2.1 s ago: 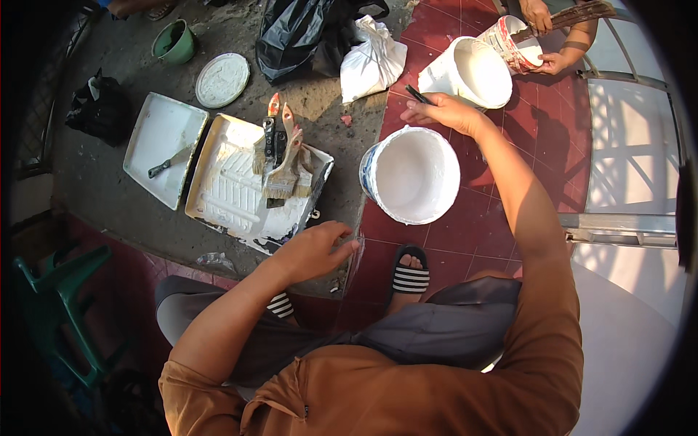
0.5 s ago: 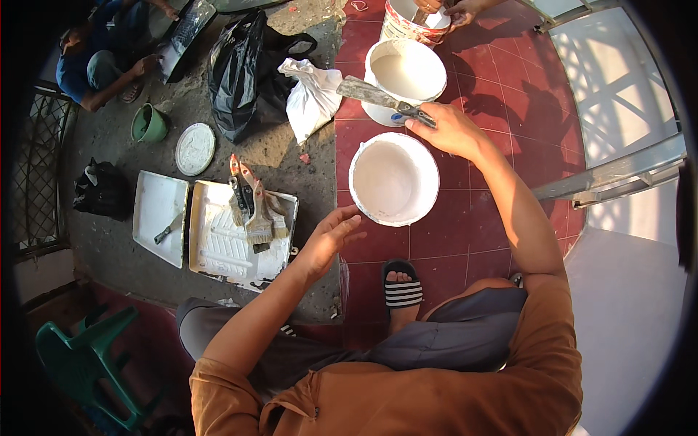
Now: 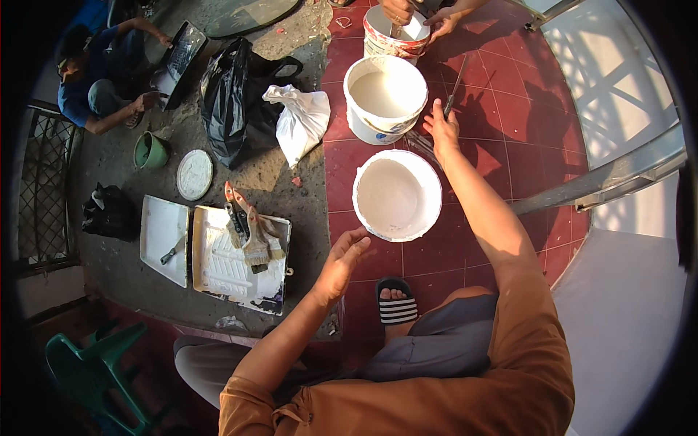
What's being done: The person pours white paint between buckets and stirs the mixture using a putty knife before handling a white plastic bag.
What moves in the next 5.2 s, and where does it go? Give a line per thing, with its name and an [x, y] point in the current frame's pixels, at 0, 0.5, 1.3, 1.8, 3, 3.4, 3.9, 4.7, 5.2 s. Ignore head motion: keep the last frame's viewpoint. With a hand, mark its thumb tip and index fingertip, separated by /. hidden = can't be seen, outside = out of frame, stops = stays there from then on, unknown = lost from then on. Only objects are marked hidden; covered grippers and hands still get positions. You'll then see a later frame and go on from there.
putty knife with black handle: [454, 93] [458, 67] [466, 64] [474, 73] [468, 149] [463, 140] [451, 131] stops
white paint bucket with white handle and printed label: [385, 98] [385, 97] [389, 97] [360, 131] [334, 144] [324, 137] [328, 130] [346, 133] [351, 134]
left hand: [363, 238]/[370, 231] [391, 224]/[396, 218] [385, 89]/[375, 90] [345, 123]/[342, 128] [301, 133]/[292, 132] [289, 121]/[281, 118] [297, 107]/[280, 104] [331, 110]/[308, 103] [337, 110]/[316, 99]
right hand: [435, 99]/[438, 106] [440, 76]/[437, 83] [440, 82]/[436, 87] [460, 99]/[466, 118] [455, 190]/[463, 193] [455, 182]/[463, 184] [441, 171]/[451, 174] stops

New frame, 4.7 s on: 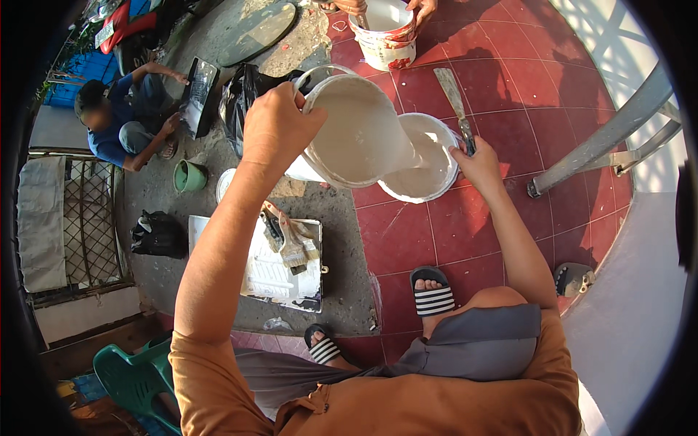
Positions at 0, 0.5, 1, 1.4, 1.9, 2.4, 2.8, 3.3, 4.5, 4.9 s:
putty knife with black handle: [458, 109] [460, 109] [462, 109] [462, 109] [463, 109] [463, 109] [464, 108] [464, 108] [472, 108] [373, 137]
white paint bucket with white handle and printed label: [345, 131] [350, 130] [354, 132] [359, 132] [362, 131] [365, 133] [338, 129] [338, 124] [348, 129] [349, 131]
left hand: [316, 113]/[296, 111] [321, 112]/[302, 106] [325, 112]/[305, 108] [337, 110]/[316, 107] [343, 110]/[323, 108] [355, 110]/[338, 101] [368, 109]/[347, 102] [376, 111]/[359, 99] [313, 110]/[297, 109] [313, 112]/[300, 106]
right hand: [452, 149]/[466, 155] [452, 149]/[466, 154] [452, 148]/[466, 155] [452, 148]/[466, 154] [452, 148]/[464, 153] [452, 148]/[464, 154] [452, 148]/[464, 152] [452, 148]/[463, 152] [471, 134]/[479, 152] [409, 157]/[406, 142]

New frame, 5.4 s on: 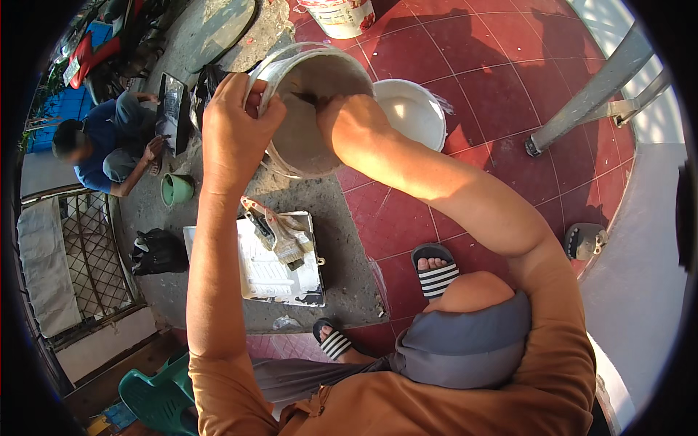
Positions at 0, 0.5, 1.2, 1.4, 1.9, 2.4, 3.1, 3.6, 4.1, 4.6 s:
putty knife with black handle: [309, 98] [294, 93] [308, 110] [307, 71] [323, 118] [303, 107] [290, 103] [295, 80] [282, 85] [307, 78]
right hand: [338, 124]/[334, 116] [320, 111]/[310, 100] [338, 114]/[321, 107] [340, 88]/[336, 86] [333, 114]/[339, 117] [294, 114]/[294, 112] [314, 117]/[309, 108] [321, 107]/[321, 102] [303, 106]/[306, 99] [328, 113]/[327, 105]

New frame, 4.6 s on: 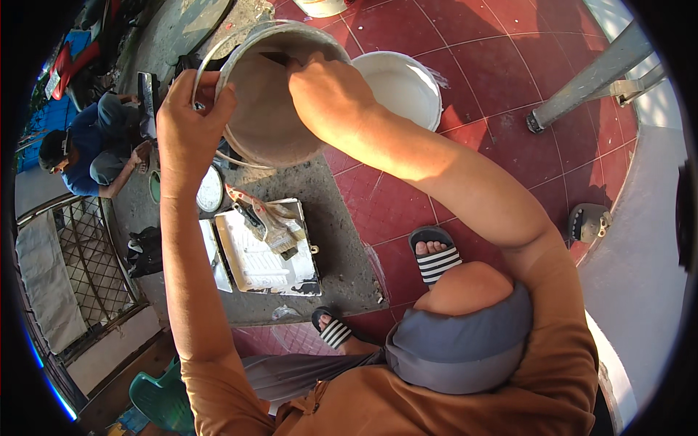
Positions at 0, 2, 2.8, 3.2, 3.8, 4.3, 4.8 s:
putty knife with black handle: [280, 59] [271, 127] [290, 59] [292, 88] [355, 77] [425, 2] outside
white paint bucket with white handle and printed label: [281, 95] [284, 96] [282, 95] [283, 95] [288, 92] [287, 92] [256, 86]
left hand: [227, 89]/[216, 84] [232, 90]/[220, 86] [240, 84]/[222, 83] [240, 86]/[223, 83] [249, 78]/[231, 72] [271, 69]/[254, 66] [329, 54]/[304, 46]
right hand: [307, 94]/[305, 85] [299, 126]/[296, 124] [317, 76]/[320, 76] [319, 98]/[318, 101] [400, 88]/[386, 71] [438, 54]/[449, 63] [389, 38]/[406, 41]

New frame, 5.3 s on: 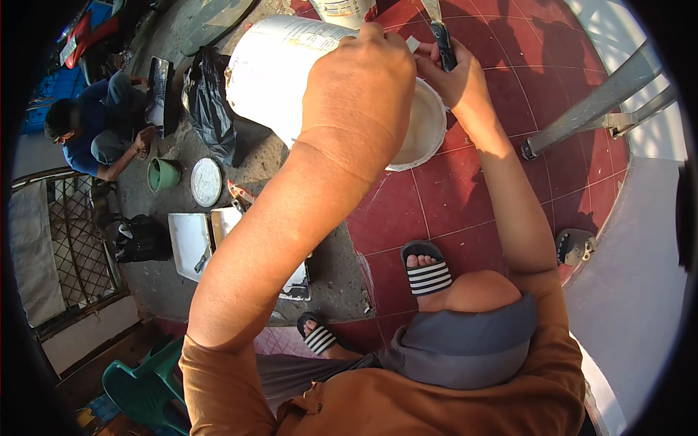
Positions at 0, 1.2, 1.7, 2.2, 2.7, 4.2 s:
putty knife with black handle: [438, 28] [457, 39] [420, 25] [424, 36] [413, 83] [465, 43]
white paint bucket with white handle and printed label: [300, 78] [332, 85] [325, 96] [308, 97] [319, 99] [357, 90]
left hand: [378, 87]/[379, 61] [421, 111]/[432, 92] [310, 78]/[288, 72] [266, 81]/[254, 74] [293, 77]/[273, 74] [319, 134]/[299, 101]
right hand: [414, 58]/[434, 61] [433, 79]/[443, 73] [391, 59]/[402, 53] [446, 75]/[449, 90] [421, 111]/[443, 127] [450, 76]/[445, 79]

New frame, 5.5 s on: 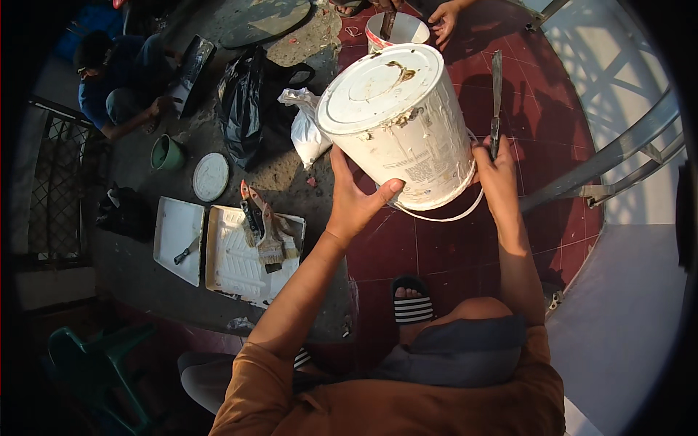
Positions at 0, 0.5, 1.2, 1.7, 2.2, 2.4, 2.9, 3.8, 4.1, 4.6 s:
putty knife with black handle: [496, 104] [333, 34] [270, 102] [277, 121] [328, 142] [344, 141] [347, 141] [348, 191] stops
white paint bucket with white handle and printed label: [401, 125] [303, 129] [292, 174] [301, 186] [331, 197] [343, 193] [338, 195] [351, 199] stops
left hand: [402, 185]/[349, 131] [265, 165]/[315, 136] [279, 197]/[321, 169] [297, 206]/[330, 184] [313, 220]/[350, 205] [324, 220]/[364, 215] [303, 206]/[314, 213] [321, 220]/[320, 213] stops
right hand: [476, 144]/[482, 143] [351, 98]/[385, 66] [312, 173]/[331, 128] [317, 191]/[333, 156] [357, 193]/[373, 164] [370, 189]/[386, 162] [373, 172]/[394, 156] [363, 212]/[366, 200] stops

